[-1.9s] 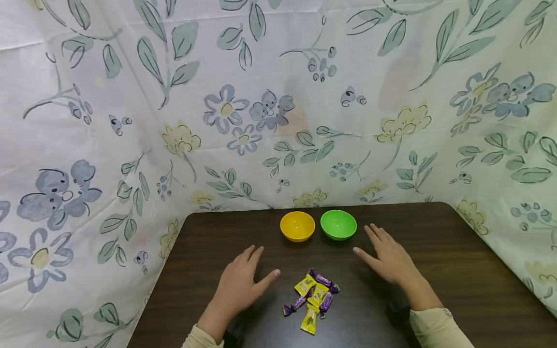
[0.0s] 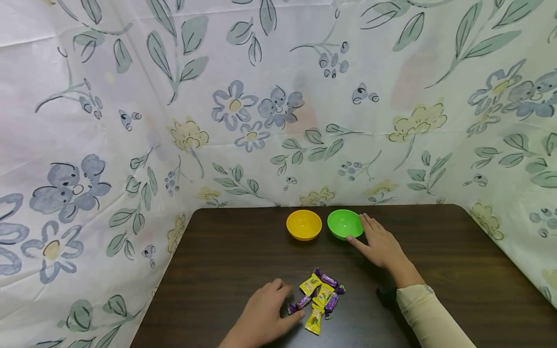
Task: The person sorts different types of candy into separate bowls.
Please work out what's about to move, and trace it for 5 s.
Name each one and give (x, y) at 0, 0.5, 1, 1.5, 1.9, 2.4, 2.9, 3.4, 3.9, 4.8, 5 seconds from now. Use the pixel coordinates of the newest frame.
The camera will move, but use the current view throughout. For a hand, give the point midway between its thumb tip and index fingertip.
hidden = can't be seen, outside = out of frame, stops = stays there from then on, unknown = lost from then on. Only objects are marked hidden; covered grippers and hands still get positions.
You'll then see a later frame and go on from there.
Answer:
purple wrapped candy: (303, 303) (303, 303) (303, 303) (303, 303) (303, 303) (304, 302) (304, 302) (305, 303) (305, 302) (306, 291) (309, 286)
left hand: (300, 307) (301, 316) (301, 317) (304, 316) (303, 316) (301, 316) (299, 315) (300, 316) (302, 313) (303, 299) (305, 294)

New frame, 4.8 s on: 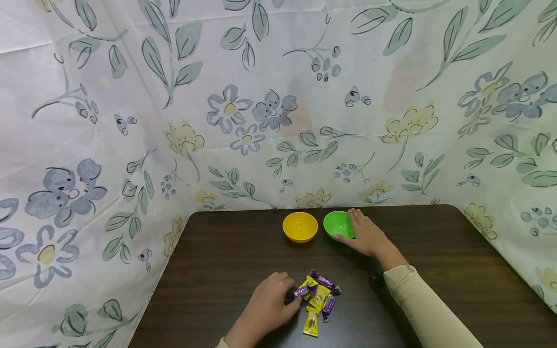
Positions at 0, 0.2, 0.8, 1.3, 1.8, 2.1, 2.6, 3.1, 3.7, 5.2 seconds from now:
purple wrapped candy: (302, 292) (304, 287) (311, 266) (318, 248) (323, 234) (327, 229) (331, 226) (342, 229) stops
left hand: (298, 300) (300, 295) (309, 273) (316, 255) (321, 238) (324, 234) (328, 230) (326, 227) (323, 234) (321, 273)

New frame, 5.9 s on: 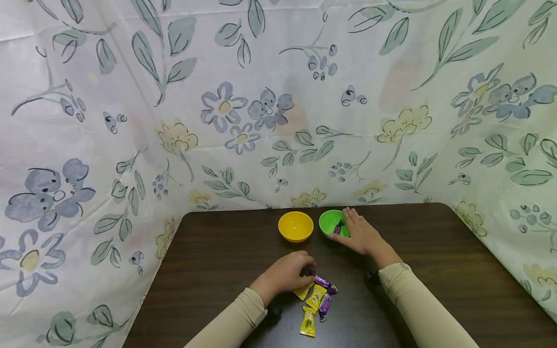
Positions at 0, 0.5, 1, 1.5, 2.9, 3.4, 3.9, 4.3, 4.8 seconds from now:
purple wrapped candy: (321, 282) (322, 283) (323, 283) (326, 279) (326, 275) (324, 265) (322, 257) (322, 250) (323, 243)
left hand: (315, 276) (317, 279) (320, 281) (322, 281) (322, 277) (320, 269) (317, 261) (319, 254) (320, 248)

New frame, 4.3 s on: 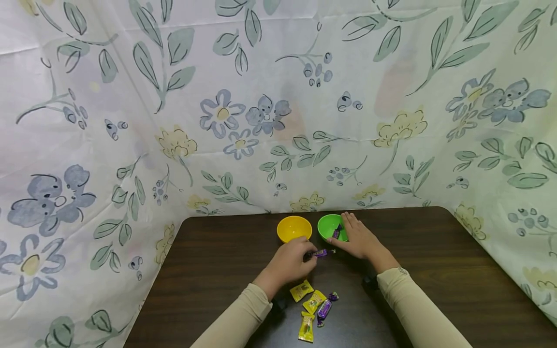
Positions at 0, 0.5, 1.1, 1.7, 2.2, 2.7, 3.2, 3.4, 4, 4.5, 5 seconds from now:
purple wrapped candy: (320, 253) (321, 247) (322, 233) (325, 228) (332, 232) stops
left hand: (317, 257) (318, 252) (319, 238) (321, 231) (323, 230) (326, 237) (314, 250) (311, 258) (311, 281) (316, 306) (320, 318)

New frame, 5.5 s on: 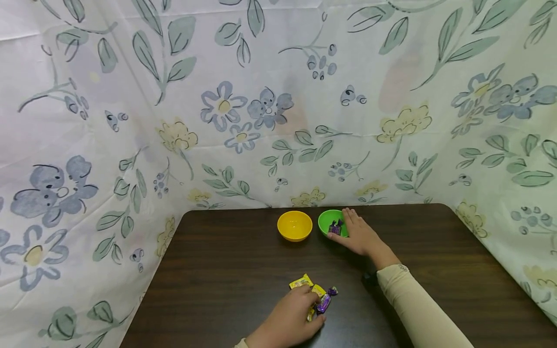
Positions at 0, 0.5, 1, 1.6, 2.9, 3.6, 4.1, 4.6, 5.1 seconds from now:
purple wrapped candy: (324, 304) (324, 303) (324, 301) (328, 302) (338, 302) (330, 289) (324, 280) (317, 268) (313, 249)
left hand: (323, 315) (322, 319) (320, 318) (320, 314) (334, 308) (329, 295) (323, 285) (317, 273) (312, 255)

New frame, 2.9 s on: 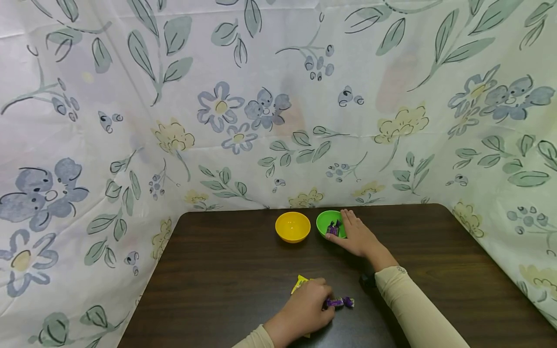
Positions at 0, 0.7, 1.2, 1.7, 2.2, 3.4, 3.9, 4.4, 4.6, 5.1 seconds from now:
purple wrapped candy: (336, 304) (329, 290) (322, 281) (316, 269) (311, 250) (326, 221) (332, 230) stops
left hand: (332, 310) (327, 296) (321, 286) (315, 274) (310, 256) (323, 225) (321, 223) (302, 224) (293, 223) (276, 232)

